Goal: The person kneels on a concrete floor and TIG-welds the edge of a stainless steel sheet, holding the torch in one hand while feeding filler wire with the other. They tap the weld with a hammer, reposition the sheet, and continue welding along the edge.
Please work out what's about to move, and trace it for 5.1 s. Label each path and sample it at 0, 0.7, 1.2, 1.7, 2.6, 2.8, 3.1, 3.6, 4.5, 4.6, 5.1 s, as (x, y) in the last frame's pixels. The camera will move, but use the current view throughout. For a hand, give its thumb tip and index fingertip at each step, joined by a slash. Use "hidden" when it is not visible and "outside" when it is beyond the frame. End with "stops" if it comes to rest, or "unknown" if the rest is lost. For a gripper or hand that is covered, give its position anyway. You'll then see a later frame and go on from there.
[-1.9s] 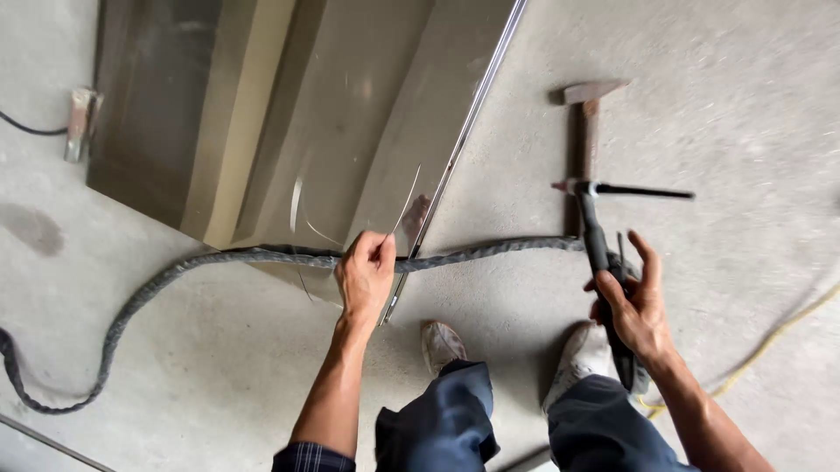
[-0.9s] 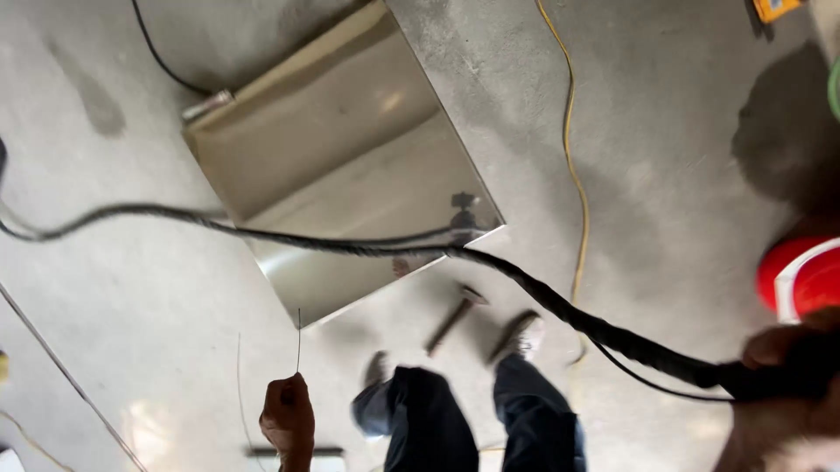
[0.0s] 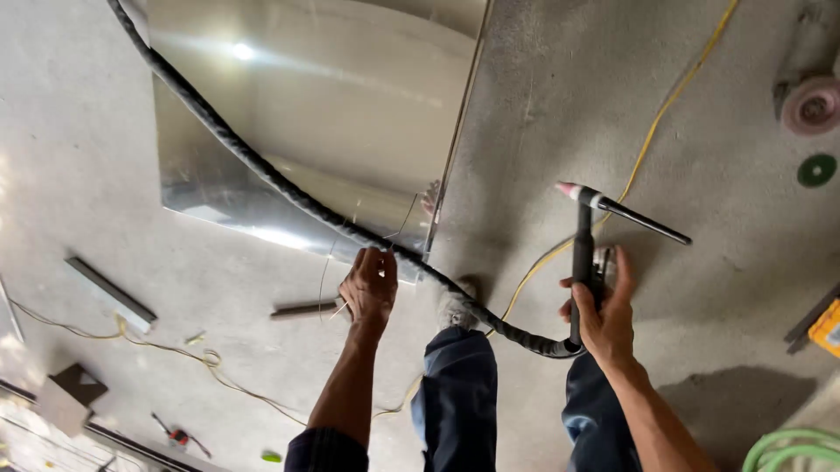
black TIG torch with pink nozzle and cable: (583, 252) (523, 179) (493, 182) (479, 182) (477, 184) (483, 183) (489, 170) (479, 177) (477, 175) (479, 177) (476, 185)
thin filler wire: (325, 295) (363, 263) (373, 270) (360, 263) stops
left hand: (388, 242)/(386, 256) (440, 209)/(438, 215) stops
right hand: (582, 278)/(626, 242) (533, 197)/(547, 161) (501, 200)/(510, 169) (488, 203)/(491, 175) (487, 202)/(486, 178) (492, 200)/(500, 168) (497, 189)/(504, 157) (495, 199)/(490, 171) (491, 192)/(490, 162) (492, 195)/(494, 165) (487, 204)/(491, 177)

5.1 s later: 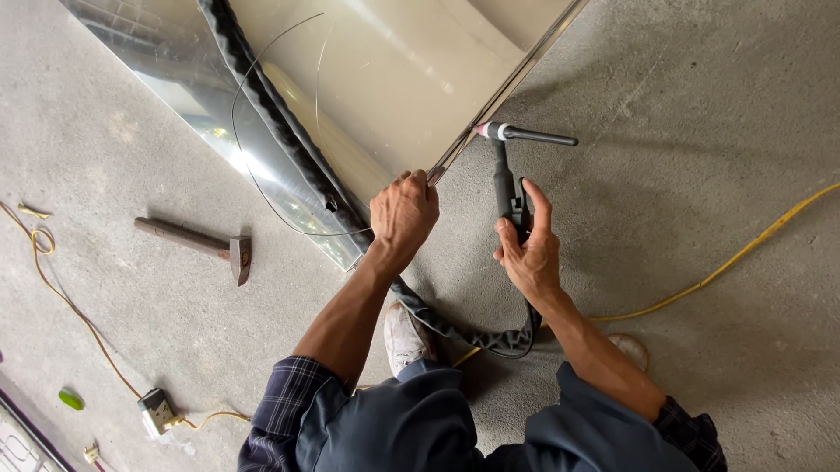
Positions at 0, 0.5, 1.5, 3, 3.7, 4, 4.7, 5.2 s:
black TIG torch with pink nozzle and cable: (504, 184) (502, 189) (535, 190) (500, 195) (600, 273) (588, 290) (491, 193) (481, 190)
thin filler wire: (277, 214) (276, 212) (280, 217) (282, 221) (243, 208) (231, 165) (229, 188) (225, 189)
right hand: (505, 220)/(530, 184) (503, 222)/(517, 189) (546, 201)/(557, 175) (496, 229)/(522, 195) (591, 314)/(646, 263) (568, 348)/(639, 286) (472, 225)/(513, 201) (464, 220)/(499, 197)

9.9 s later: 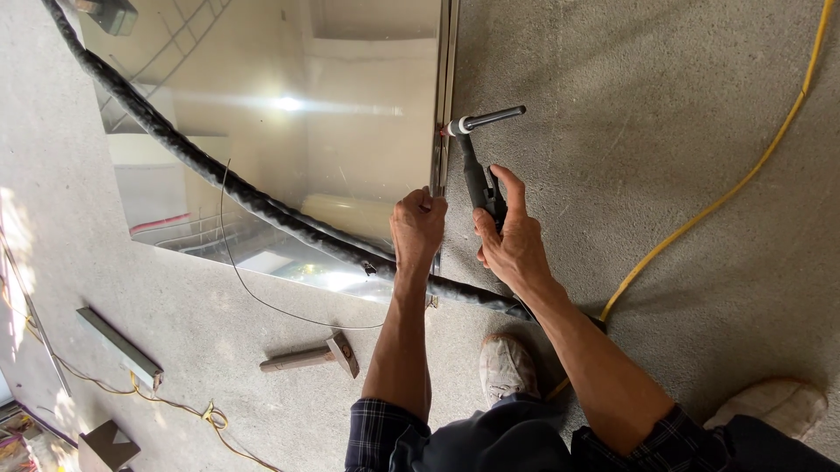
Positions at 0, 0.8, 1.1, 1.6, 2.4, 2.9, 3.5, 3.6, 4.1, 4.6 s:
black TIG torch with pink nozzle and cable: (474, 178) (474, 182) (475, 181) (476, 179) (560, 81) outside hidden hidden hidden outside
thin filler wire: (274, 308) (276, 309) (278, 308) (322, 314) (298, 276) (291, 276) (309, 306) (316, 99) outside outside
left hand: (437, 203)/(436, 214) (437, 204)/(436, 214) (438, 205)/(437, 213) (446, 223)/(444, 235) (431, 201)/(433, 208) (413, 215)/(415, 214) (381, 179)/(385, 199) (336, 121)/(336, 144) outside outside
right hand: (481, 209)/(497, 167) (481, 213)/(499, 172) (479, 213)/(490, 175) (483, 212)/(499, 168) (563, 118)/(602, 38) (633, 50)/outside unknown

